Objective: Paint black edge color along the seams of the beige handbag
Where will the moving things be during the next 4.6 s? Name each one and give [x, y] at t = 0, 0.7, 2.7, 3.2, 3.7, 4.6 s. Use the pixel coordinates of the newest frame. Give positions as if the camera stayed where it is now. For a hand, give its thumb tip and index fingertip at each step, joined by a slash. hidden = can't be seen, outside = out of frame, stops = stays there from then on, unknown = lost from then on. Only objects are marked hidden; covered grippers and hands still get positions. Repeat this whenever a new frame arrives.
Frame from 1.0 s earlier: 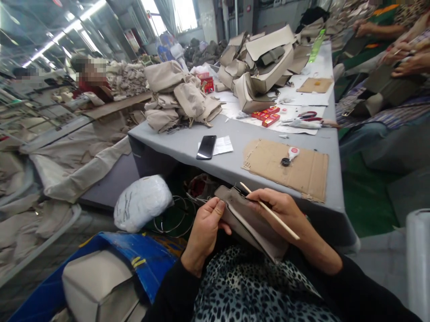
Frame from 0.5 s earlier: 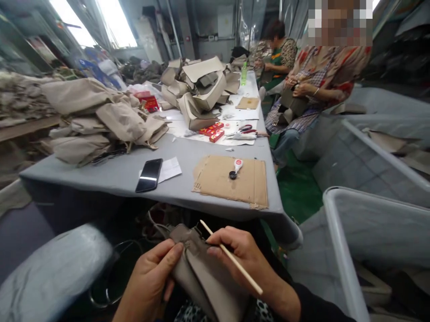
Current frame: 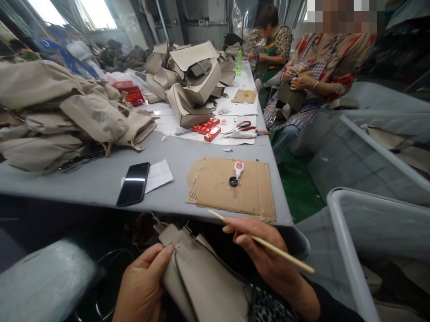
beige handbag: [202, 282] [220, 240] hidden hidden hidden outside
thin wooden stick: [262, 241] [248, 184] hidden hidden [259, 192] [233, 245]
left hand: [181, 245]/[175, 256] [198, 206]/[191, 222] unknown
right hand: [237, 236]/[226, 223] [240, 180]/[234, 180] unknown

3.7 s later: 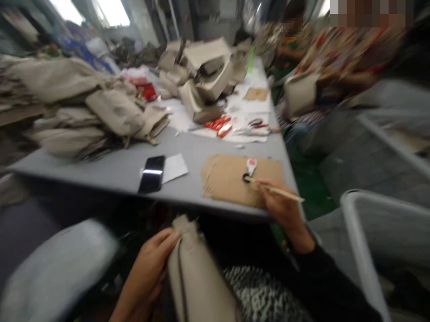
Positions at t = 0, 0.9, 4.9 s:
thin wooden stick: [274, 190] [251, 236] hidden
right hand: [261, 190]/[256, 187] [223, 240]/[218, 242] unknown

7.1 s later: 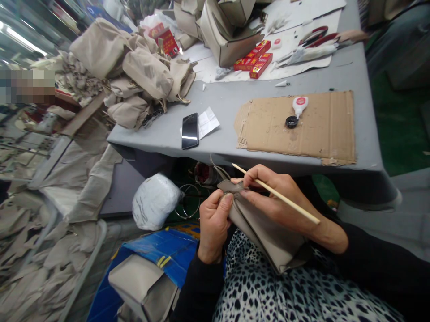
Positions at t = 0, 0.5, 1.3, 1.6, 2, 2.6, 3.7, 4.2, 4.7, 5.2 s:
beige handbag: [265, 228] [263, 227] [263, 227] [262, 226] [258, 215] [230, 203] [272, 202] [272, 208] [275, 214] [277, 214]
thin wooden stick: [275, 193] [274, 193] [274, 190] [271, 187] [269, 179] [357, 149] [360, 127] [326, 156] [312, 165] [316, 168]
left hand: [232, 193]/[233, 205] [230, 194]/[234, 196] [233, 193]/[235, 193] [234, 188]/[233, 192] [238, 185]/[231, 182] [220, 186]/[213, 176] [249, 161]/[245, 161] [248, 166]/[243, 166] [249, 170]/[245, 169] [250, 171]/[243, 169]
right hand: [247, 193]/[248, 190] [243, 193]/[245, 189] [244, 190]/[246, 186] [244, 188]/[246, 183] [243, 187]/[244, 168] [312, 145]/[302, 127] [320, 127]/[314, 119] [290, 159]/[282, 160] [283, 168]/[277, 166] [284, 174]/[275, 171]

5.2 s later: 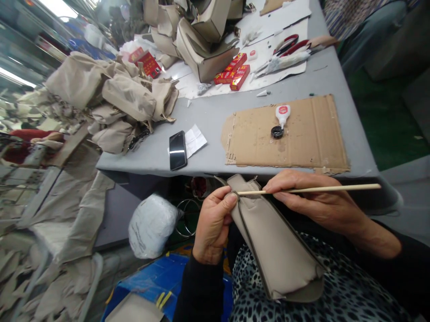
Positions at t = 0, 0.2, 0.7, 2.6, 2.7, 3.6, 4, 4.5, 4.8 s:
beige handbag: [275, 241] [279, 240] [281, 240] hidden [263, 191] [265, 204] stops
thin wooden stick: [308, 190] [313, 197] [329, 210] [287, 107] [293, 104] [305, 99] [304, 98] [297, 102] [296, 102]
small white squeeze tube with red label: [283, 114] [283, 114] [283, 114] [279, 118] [283, 114] [291, 119] [289, 121] stops
right hand: [276, 197]/[265, 194] [283, 205]/[269, 201] [291, 212]/[277, 222] [290, 113]/[274, 121] [291, 113]/[277, 122] [297, 119]/[293, 118] [303, 110]/[301, 116] [298, 111]/[299, 118] [297, 110]/[298, 117]

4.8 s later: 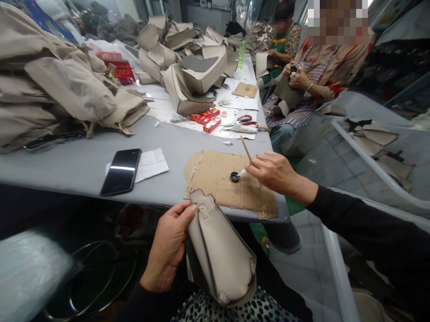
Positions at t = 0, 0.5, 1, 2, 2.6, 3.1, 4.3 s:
beige handbag: [220, 250] [221, 249] [222, 249] [221, 249] [221, 251] [221, 256] [218, 277]
small white squeeze tube with red label: [244, 173] [244, 173] [247, 172] [241, 171] [241, 171] [245, 165] [250, 163]
left hand: [202, 206]/[197, 205] [202, 207]/[196, 206] [203, 206]/[197, 205] [202, 206]/[196, 205] [202, 206]/[196, 205] [199, 212]/[193, 212] [194, 254]/[183, 232]
right hand: [251, 167]/[251, 171] [252, 167]/[252, 171] [251, 172]/[246, 171] [247, 170]/[238, 171] [247, 171]/[239, 169] [250, 170]/[242, 164] [252, 166]/[245, 159]

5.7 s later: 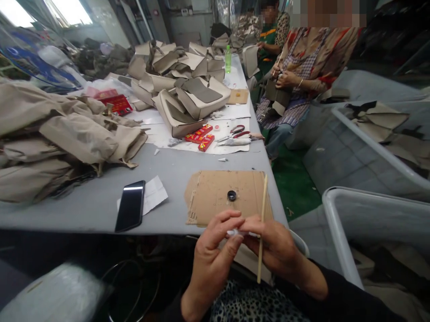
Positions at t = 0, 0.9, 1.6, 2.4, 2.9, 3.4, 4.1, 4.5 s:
thin wooden stick: [262, 229] [240, 189] stops
small white squeeze tube with red label: [242, 233] [192, 197] [189, 194] [193, 193] [201, 188] [232, 196] stops
tiny dark pin: [253, 169] [253, 169] [253, 169] [243, 173] [234, 177] [238, 186] [239, 192] [239, 191]
left hand: [240, 235]/[246, 224] [189, 190]/[191, 190] [191, 191]/[189, 185] [194, 191]/[192, 188] [206, 189]/[206, 185] [235, 196]/[240, 194] [237, 199]/[244, 193] [237, 199]/[244, 193]
right hand: [243, 243]/[237, 234] [255, 167]/[255, 166] [257, 161]/[256, 162] [258, 157]/[258, 161] [237, 178]/[236, 178] [244, 183]/[242, 184] [242, 188]/[243, 189] [242, 189]/[243, 190]

